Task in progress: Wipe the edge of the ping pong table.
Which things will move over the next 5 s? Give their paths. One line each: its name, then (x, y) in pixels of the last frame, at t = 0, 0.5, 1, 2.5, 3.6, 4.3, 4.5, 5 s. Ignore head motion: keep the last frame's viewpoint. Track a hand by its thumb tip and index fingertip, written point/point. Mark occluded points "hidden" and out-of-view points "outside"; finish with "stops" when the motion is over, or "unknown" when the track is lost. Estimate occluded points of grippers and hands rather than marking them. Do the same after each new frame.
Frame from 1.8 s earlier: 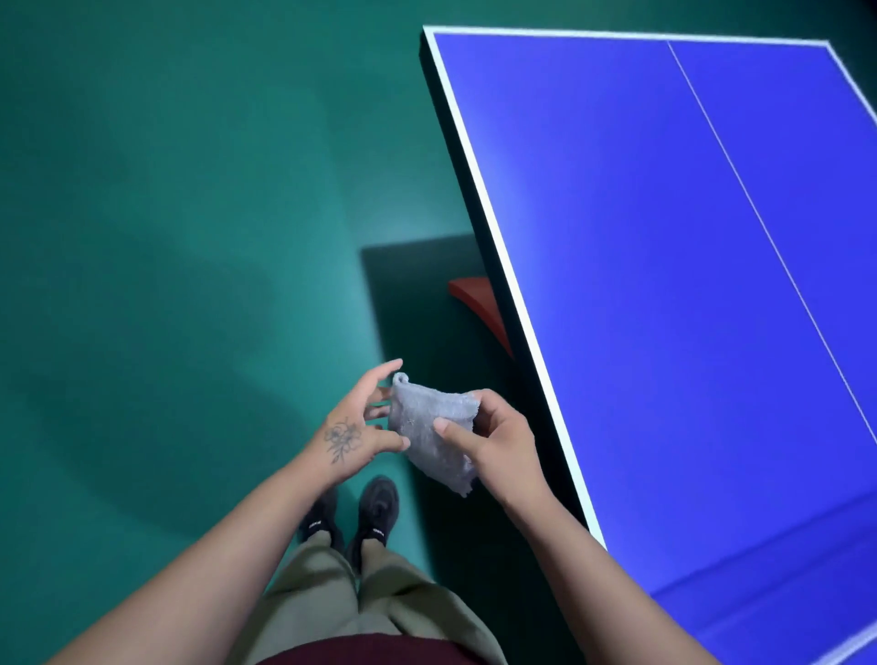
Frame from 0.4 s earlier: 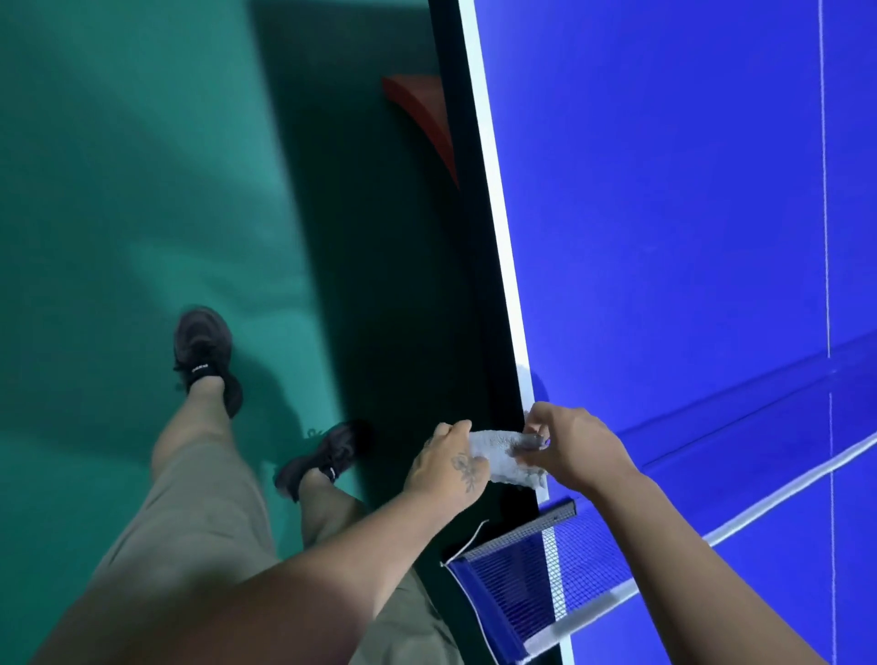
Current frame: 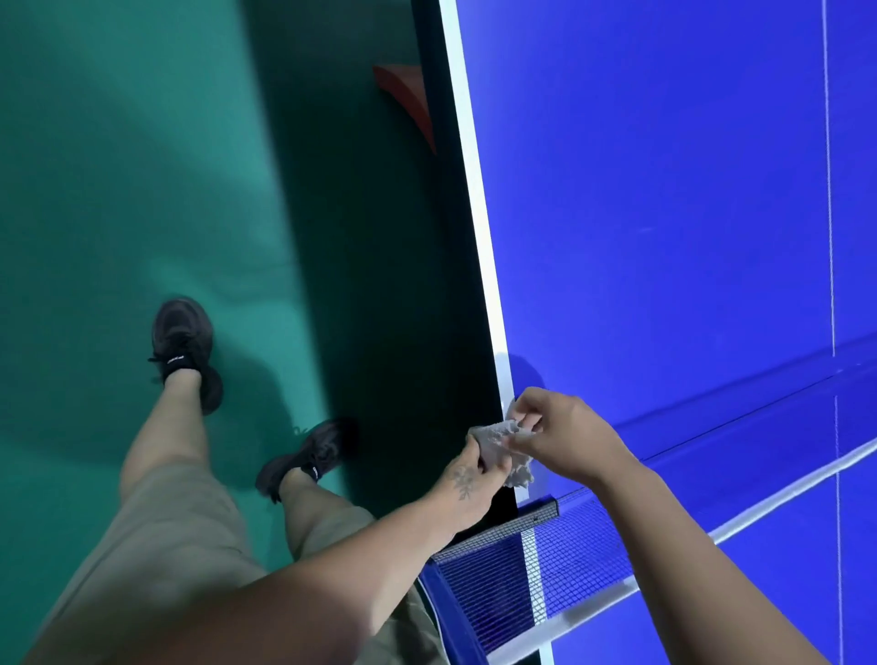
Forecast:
small gray cloth: (502, 448) (501, 393) (503, 389) (443, 19) outside outside outside outside
left hand: (512, 457)/(501, 438) (505, 396)/(471, 380) (515, 388)/(460, 358) (455, 1)/(421, 29) outside/(421, 13) outside outside outside
right hand: (507, 439)/(517, 426) (523, 293)/(516, 283) (517, 245)/(510, 218) (519, 119)/(519, 65) (498, 57)/(509, 44) outside outside outside

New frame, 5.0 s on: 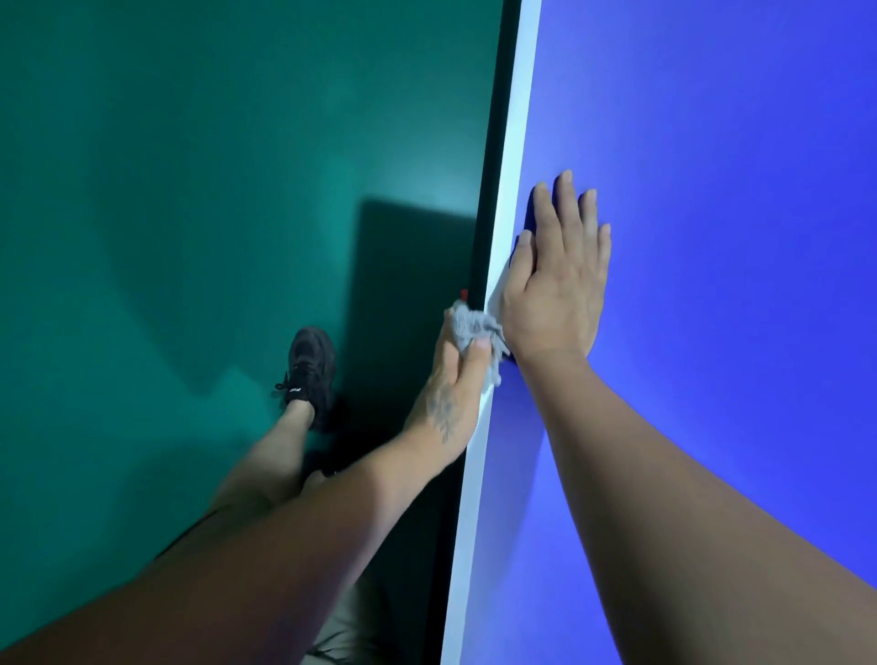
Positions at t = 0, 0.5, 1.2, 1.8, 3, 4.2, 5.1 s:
small gray cloth: (477, 333) (512, 128) (521, 80) (524, 49) outside outside outside
left hand: (485, 335)/(482, 311) (525, 120)/(513, 128) (538, 43)/(497, 96) (541, 9)/(523, 70) outside outside outside
right hand: (537, 238)/(552, 184) (533, 235)/(554, 187) (566, 88)/(568, 50) outside outside outside outside

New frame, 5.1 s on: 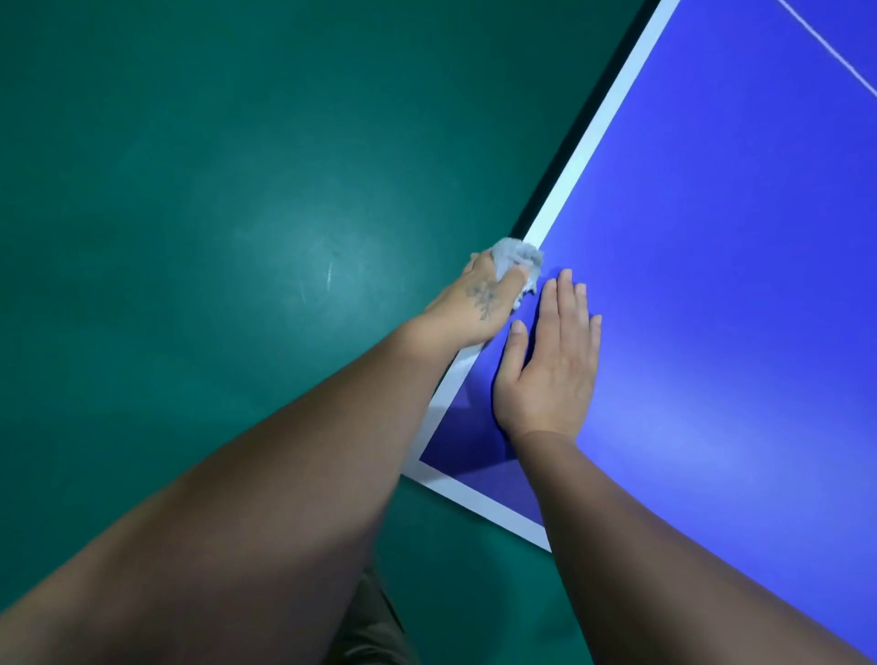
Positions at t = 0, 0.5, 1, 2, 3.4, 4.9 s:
small gray cloth: (515, 263) (469, 342) (496, 293) (555, 198) (660, 10) outside
left hand: (528, 265)/(525, 268) (484, 340)/(466, 325) (511, 290)/(500, 293) (571, 185)/(541, 208) (660, 27)/(680, 19) outside
right hand: (531, 324)/(561, 282) (537, 326)/(563, 281) (546, 336)/(564, 282) (681, 81)/(714, 62) (674, 87)/(710, 67) outside

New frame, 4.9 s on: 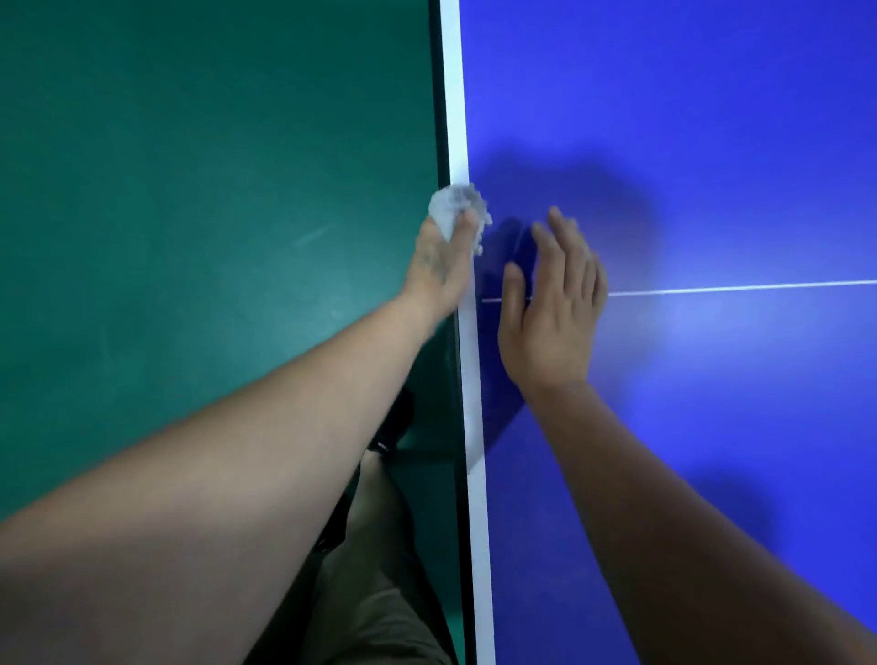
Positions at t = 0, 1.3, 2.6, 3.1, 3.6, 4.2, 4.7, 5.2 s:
small gray cloth: (459, 211) (455, 114) outside outside outside outside outside outside
left hand: (469, 216)/(474, 227) (463, 98)/(466, 124) outside outside outside outside outside outside
right hand: (525, 265)/(544, 228) (523, 116)/(536, 66) (527, 109)/(531, 83) outside outside outside outside outside

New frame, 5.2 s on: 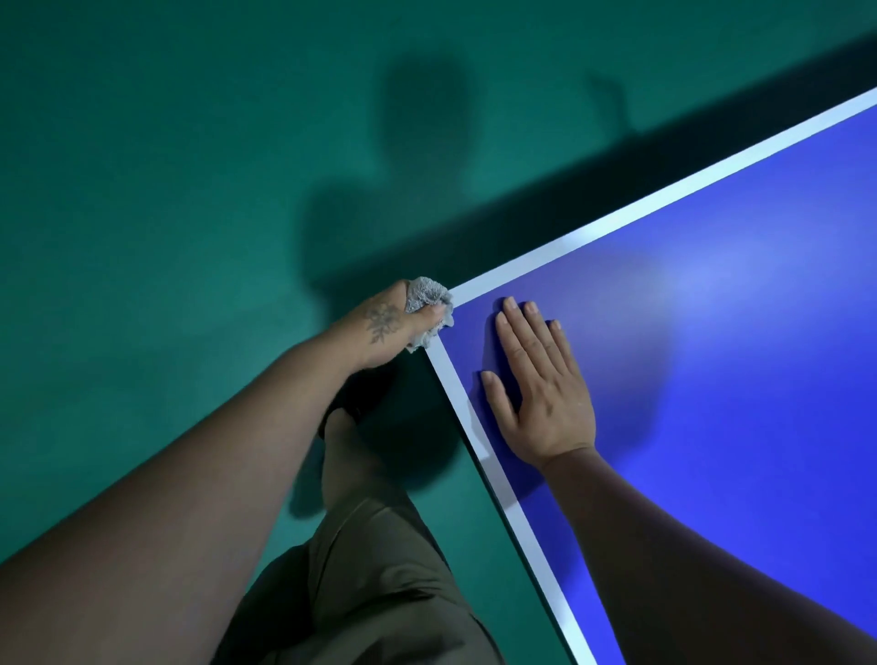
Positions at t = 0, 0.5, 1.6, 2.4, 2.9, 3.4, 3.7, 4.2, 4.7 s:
small gray cloth: (429, 307) (486, 283) (547, 256) (648, 210) (620, 223) (695, 185) (669, 204) (739, 164) (796, 139)
left hand: (450, 305)/(440, 314) (503, 289)/(496, 290) (555, 263)/(544, 270) (677, 203)/(626, 214) (667, 208)/(598, 234) (730, 180)/(672, 207) (709, 194)/(645, 222) (753, 168)/(737, 176) (828, 136)/(788, 153)
right hand: (493, 366)/(513, 310) (505, 355)/(547, 304) (661, 239)/(712, 248) (654, 241)/(708, 246) (657, 243)/(709, 246) (660, 241)/(710, 245) (733, 220)/(758, 217) outside outside

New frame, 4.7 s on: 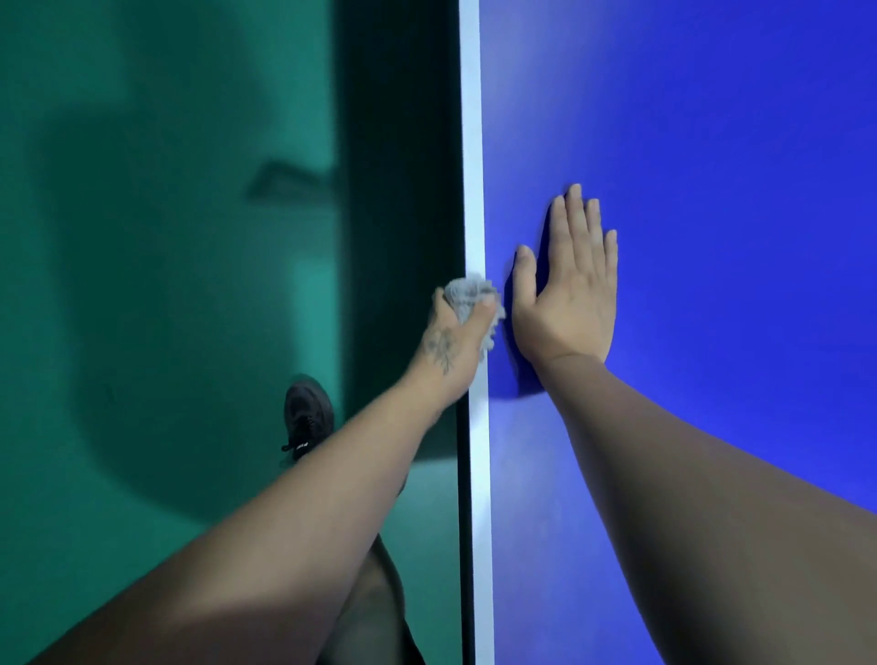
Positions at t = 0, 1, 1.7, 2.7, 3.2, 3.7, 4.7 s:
small gray cloth: (474, 303) (469, 137) (467, 122) outside outside outside outside
left hand: (493, 293)/(481, 299) (490, 118)/(482, 147) (486, 105)/(484, 123) outside outside outside outside
right hand: (535, 246)/(573, 197) (537, 248)/(570, 199) (535, 251)/(566, 202) outside outside outside outside

